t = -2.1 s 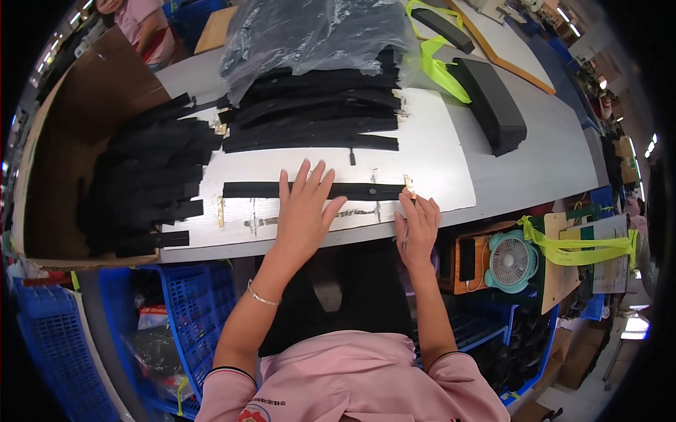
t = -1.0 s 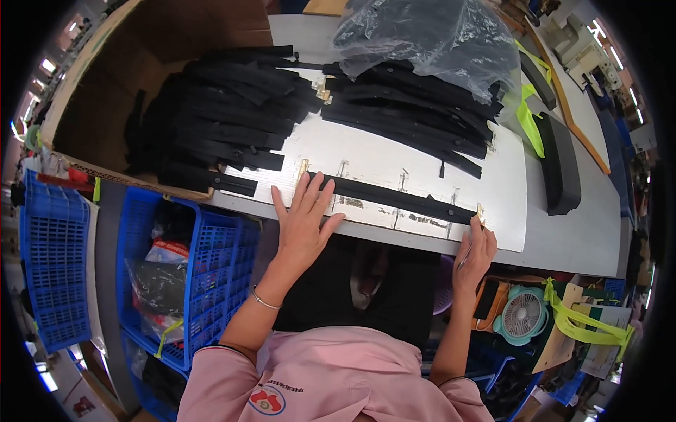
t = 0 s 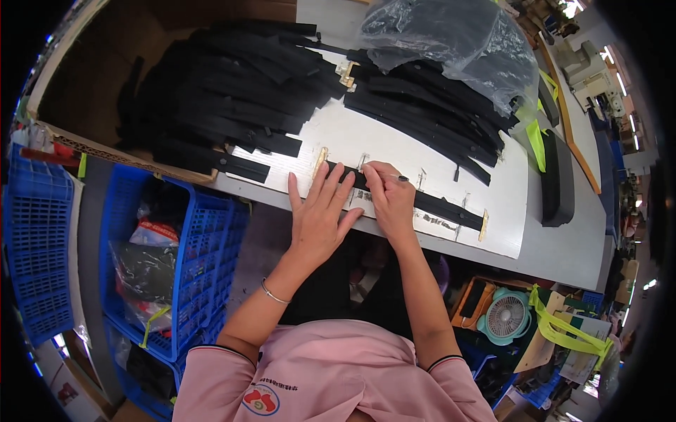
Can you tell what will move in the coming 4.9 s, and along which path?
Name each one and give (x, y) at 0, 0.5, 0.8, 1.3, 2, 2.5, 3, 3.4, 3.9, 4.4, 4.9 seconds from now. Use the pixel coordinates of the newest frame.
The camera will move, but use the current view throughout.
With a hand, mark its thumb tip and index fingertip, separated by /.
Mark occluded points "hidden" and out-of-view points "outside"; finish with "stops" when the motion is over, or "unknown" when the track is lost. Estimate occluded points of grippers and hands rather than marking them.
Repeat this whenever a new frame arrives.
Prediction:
silver pen: (391, 176) (383, 181) (394, 187) (442, 197) (436, 200) (458, 213) (487, 217) (476, 214) (473, 212) (470, 219) (485, 220)
left hand: (357, 212)/(351, 176) (355, 211)/(349, 176) (352, 211)/(347, 176) (362, 214)/(357, 176) (397, 228)/(401, 197) unknown
right hand: (367, 170)/(366, 169) (362, 178)/(358, 180) (378, 181)/(370, 185) (428, 187)/(421, 192) (421, 192)/(416, 201) (447, 202)/(436, 203) (471, 205)/(463, 212) (466, 204)/(458, 208) (462, 202)/(458, 205) (459, 210)/(454, 215) (470, 212)/(464, 217)

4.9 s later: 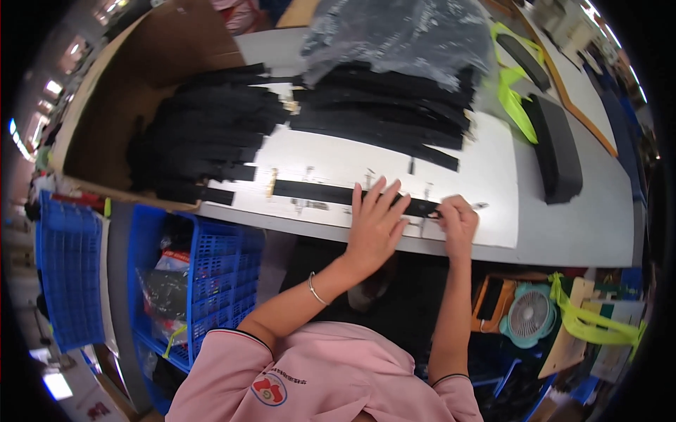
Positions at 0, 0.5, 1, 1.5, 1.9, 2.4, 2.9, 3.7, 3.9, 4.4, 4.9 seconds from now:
black zipper: (364, 198) (375, 164) stops
black zipper: hidden hidden (205, 168) (336, 197) (363, 195) stops
silver pen: (463, 209) (480, 206) (462, 202) (428, 235) (440, 245) (446, 245) (344, 177) (331, 184) (330, 184) (398, 184) (396, 184)
left hand: (405, 223)/(406, 198) (359, 182)/(365, 159) (240, 169)/(244, 162) (398, 206)/(406, 194) (351, 214)/(354, 194) (309, 210)/(304, 186) (314, 210)/(305, 185) (314, 211)/(303, 187) (314, 211)/(303, 187) (310, 210)/(302, 185) (360, 222)/(357, 196)
right hand: (443, 203)/(438, 209) (465, 193)/(459, 200) (449, 188)/(445, 174) (424, 213)/(428, 199) (433, 230)/(444, 211) (444, 226)/(450, 205) (321, 176)/(321, 175) (313, 185)/(315, 186) (311, 187)/(315, 188) (378, 181)/(374, 185) (377, 181)/(376, 185)

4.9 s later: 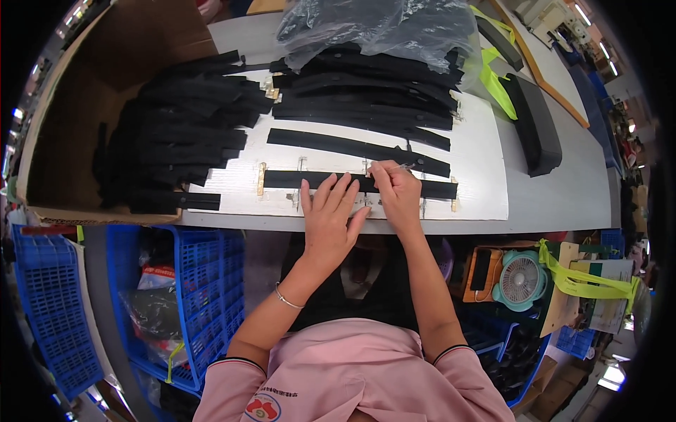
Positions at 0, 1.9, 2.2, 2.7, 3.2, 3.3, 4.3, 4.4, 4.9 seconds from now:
black zipper: (362, 149) (362, 149) (362, 149) (362, 149) (366, 125) stops
black zipper: (362, 184) (365, 182) (364, 183) (362, 180) (360, 146) stops
black zipper: hidden hidden hidden hidden hidden hidden (307, 176) (329, 180) (360, 185)
silver pen: (393, 169) (439, 176) (440, 183) (452, 185) (465, 184) (464, 182) (428, 212) (413, 224) (437, 229)
left hand: (361, 210)/(355, 184) (412, 192)/(414, 186) (411, 193)/(414, 186) (410, 194)/(417, 181) (383, 149)/(395, 129) (318, 146)/(335, 121) (385, 188)/(387, 182) (401, 191)/(403, 183) (391, 212)/(395, 192)
right hand: (374, 166)/(372, 171) (428, 171)/(423, 175) (427, 178)/(422, 185) (439, 179)/(431, 187) (455, 174)/(443, 179) (449, 173)/(439, 170) (421, 190)/(430, 177) (409, 208)/(420, 193) (428, 215)/(446, 197)

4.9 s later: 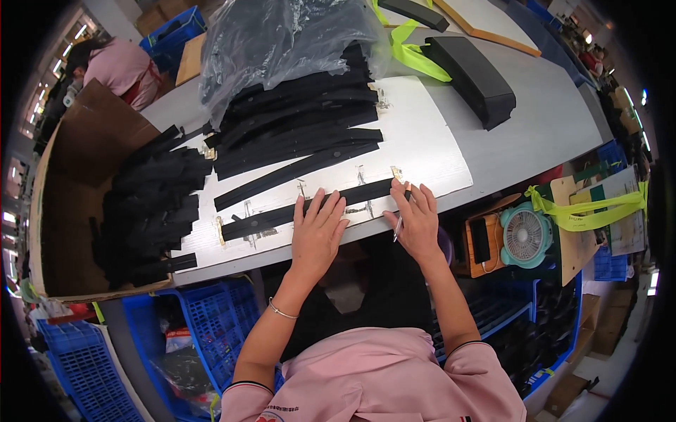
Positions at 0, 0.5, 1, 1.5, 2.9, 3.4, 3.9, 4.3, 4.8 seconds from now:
silver pen: (399, 222) (404, 194) (390, 180) (388, 180) (390, 173) (332, 186) (332, 193) (335, 189) (338, 186)
right hand: (387, 211)/(395, 188) (386, 184)/(383, 169) (373, 177)/(372, 181) (371, 177)/(371, 182) (363, 174)/(356, 178) (312, 193)/(316, 194) (313, 200)/(316, 201) (314, 200)/(316, 204) (316, 194)/(318, 200)

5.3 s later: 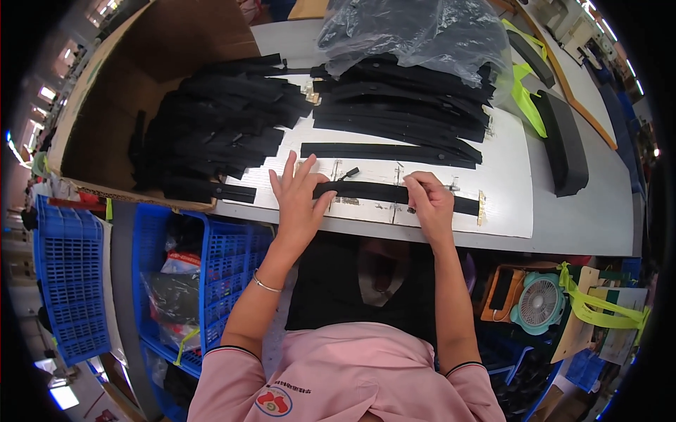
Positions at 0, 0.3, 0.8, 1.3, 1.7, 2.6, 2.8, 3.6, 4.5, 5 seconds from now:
black zipper: (394, 193) (397, 183) (397, 214) (393, 209) (390, 197) (395, 193) (396, 194) (394, 194) (386, 159) (396, 156)
silver pen: (431, 190) (394, 216) (375, 242) (378, 198) (382, 189) (369, 170) (368, 171) (358, 182) (444, 204) (482, 215)
left hand: (330, 192)/(325, 181) (330, 196)/(330, 194) (333, 228)/(321, 225) (335, 216)/(331, 185) (345, 219)/(339, 185) (344, 217)/(332, 183) (345, 216)/(332, 183) (342, 218)/(329, 186) (322, 179)/(320, 148) (300, 190)/(307, 166)
right hand: (408, 182)/(404, 183) (366, 198)/(368, 182) (353, 226)/(350, 216) (358, 201)/(362, 191) (362, 188)/(369, 172) (343, 170)/(348, 172) (343, 173)/(347, 173) (332, 185)/(336, 187) (419, 193)/(421, 169) (471, 189)/(470, 174)

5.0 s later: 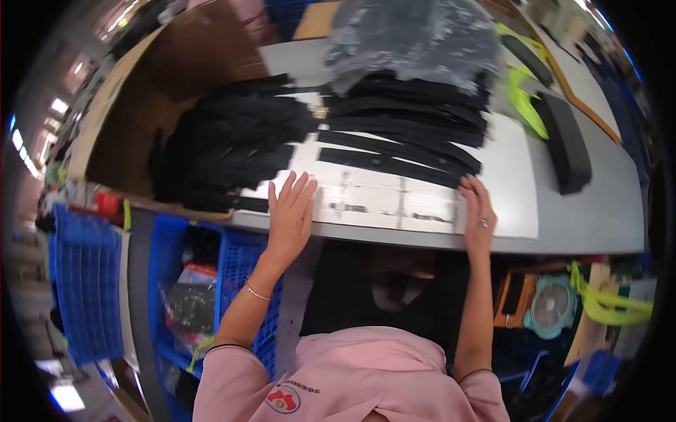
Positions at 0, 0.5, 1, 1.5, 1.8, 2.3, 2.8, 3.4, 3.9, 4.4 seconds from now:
black zipper: (217, 202) (222, 206) (244, 202) (351, 199) (373, 201) (392, 198) stops
silver pen: (482, 217) (467, 227) (451, 236) (435, 246) (452, 245) (472, 247) (475, 247) (472, 203) stops
left hand: (307, 204)/(312, 182) (256, 216)/(261, 193) (285, 195)/(287, 183) (423, 229)/(424, 197) (424, 200)/(420, 171) (433, 232)/(434, 202) (440, 210)/(441, 204) stops
right hand: (469, 193)/(467, 179) (478, 189)/(477, 173) (480, 188)/(478, 172) (429, 229)/(433, 207) (444, 230)/(451, 208) (465, 229)/(471, 212) (472, 227)/(474, 209) (454, 197)/(454, 199) (455, 200)/(454, 204) (459, 201)/(455, 209)

